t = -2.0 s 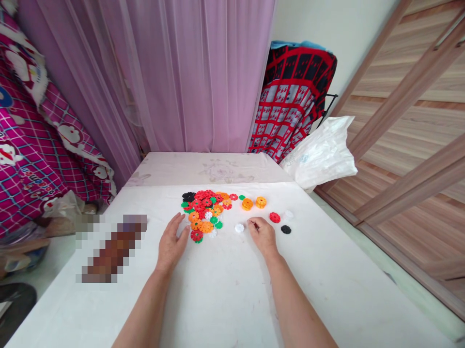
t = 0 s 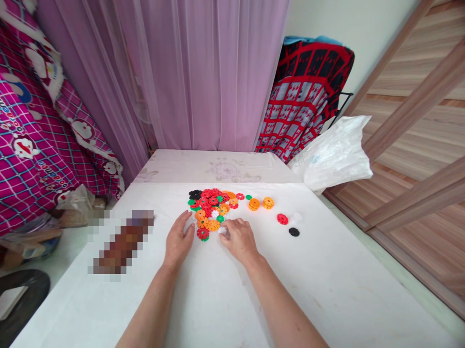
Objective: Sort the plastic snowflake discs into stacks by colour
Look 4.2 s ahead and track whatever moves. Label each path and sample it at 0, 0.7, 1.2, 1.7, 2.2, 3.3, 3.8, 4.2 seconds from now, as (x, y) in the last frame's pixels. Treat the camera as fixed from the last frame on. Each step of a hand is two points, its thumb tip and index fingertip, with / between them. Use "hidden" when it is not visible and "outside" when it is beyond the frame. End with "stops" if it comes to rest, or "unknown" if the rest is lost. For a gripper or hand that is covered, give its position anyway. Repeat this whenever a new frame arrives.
white snowflake disc: (222, 230) (246, 226) stops
orange snowflake disc: (214, 225) (214, 225) (214, 225) (214, 225) (213, 225) (251, 206) (254, 202) (254, 202)
orange snowflake disc: hidden hidden hidden hidden hidden (214, 227) (214, 227) (234, 215)
right hand: (225, 233)/(224, 229) (250, 228)/(248, 226) (248, 232)/(243, 225) (231, 228)/(228, 222) (210, 229)/(209, 220) (246, 205)/(244, 204) (214, 233)/(213, 227) (236, 218)/(234, 209)

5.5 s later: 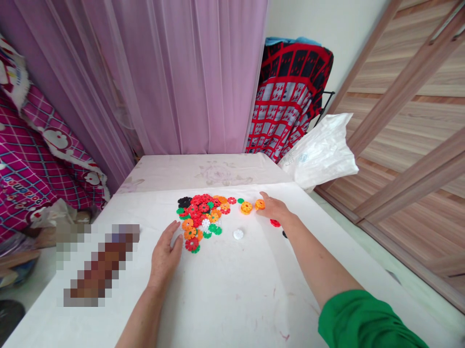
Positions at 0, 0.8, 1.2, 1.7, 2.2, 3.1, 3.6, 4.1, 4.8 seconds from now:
orange snowflake disc: hidden (224, 206) (224, 206) (225, 204) (232, 200) (261, 204) stops
orange snowflake disc: hidden hidden hidden hidden (223, 199) (223, 199) (223, 199) (223, 199) (250, 193)
right hand: (260, 211)/(261, 194) (259, 211)/(255, 200) (257, 205)/(255, 196) (224, 208)/(229, 203) (231, 206)/(235, 197) (260, 208)/(262, 197) (260, 207)/(261, 197) (234, 202)/(229, 197) (248, 198)/(247, 192)

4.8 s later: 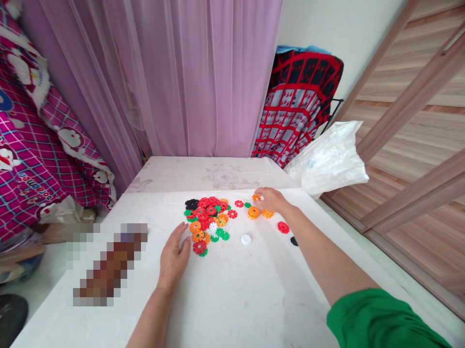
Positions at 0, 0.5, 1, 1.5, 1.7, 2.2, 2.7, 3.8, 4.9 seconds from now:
orange snowflake disc: (257, 197) (270, 206) (270, 208) (269, 208) (269, 209) (269, 209) (269, 209) hidden hidden
orange snowflake disc: (224, 202) (224, 202) (224, 202) (224, 202) (224, 202) (224, 202) (224, 202) (270, 206) (266, 207)
right hand: (255, 202)/(254, 196) (271, 211)/(268, 203) (277, 215)/(272, 203) (277, 212)/(270, 203) (277, 209)/(271, 202) (231, 203)/(222, 198) (225, 208)/(224, 204) (271, 212)/(270, 205) (265, 213)/(266, 208)

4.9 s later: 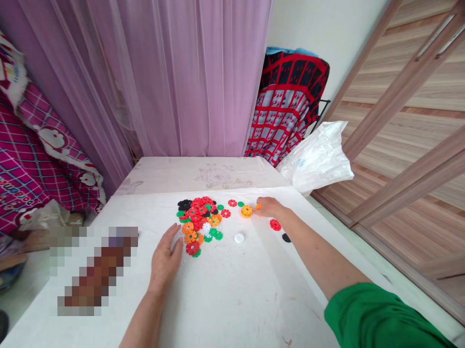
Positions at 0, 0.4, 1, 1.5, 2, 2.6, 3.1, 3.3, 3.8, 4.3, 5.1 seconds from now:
red snowflake disc: (232, 203) (232, 203) (232, 202) (255, 199) (275, 221) (275, 223) (274, 224) (270, 223) stops
right hand: (258, 212)/(259, 207) (259, 215)/(257, 209) (234, 206)/(230, 200) (256, 204)/(253, 195) (278, 224)/(275, 220) (280, 229)/(271, 221) (280, 230)/(274, 224) (276, 230)/(271, 224) (275, 226)/(268, 219) (279, 206)/(278, 191) (266, 214)/(266, 198)

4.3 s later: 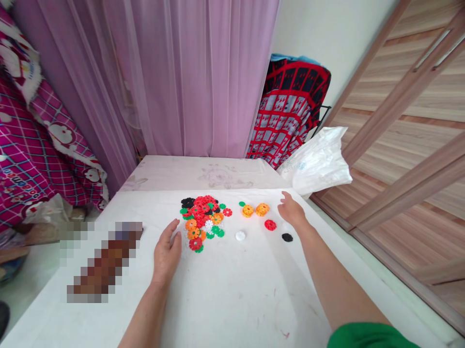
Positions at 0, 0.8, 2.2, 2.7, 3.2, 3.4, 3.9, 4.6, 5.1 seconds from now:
red snowflake disc: (195, 244) (195, 244) (195, 244) (195, 244) (195, 244) (195, 244) (194, 243) (270, 220) (271, 223)
right hand: (279, 206)/(279, 192) (267, 214)/(267, 199) (258, 215)/(254, 211) (262, 216)/(254, 209) (267, 202)/(261, 200) (243, 215)/(237, 215) (193, 249)/(199, 242) (268, 222)/(271, 220) (272, 225)/(274, 225)

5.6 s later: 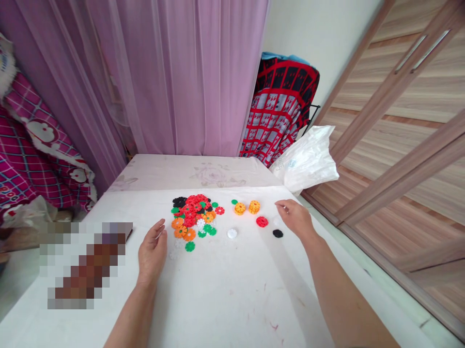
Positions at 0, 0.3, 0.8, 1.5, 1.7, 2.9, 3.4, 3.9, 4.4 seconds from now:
right hand: (280, 207)/(275, 207) (291, 212)/(288, 208) (279, 222)/(275, 212) (278, 225)/(273, 218) (279, 225)/(274, 220) (284, 226)/(276, 217) (283, 226)/(275, 220) (275, 212)/(268, 206) (205, 227)/(203, 222)

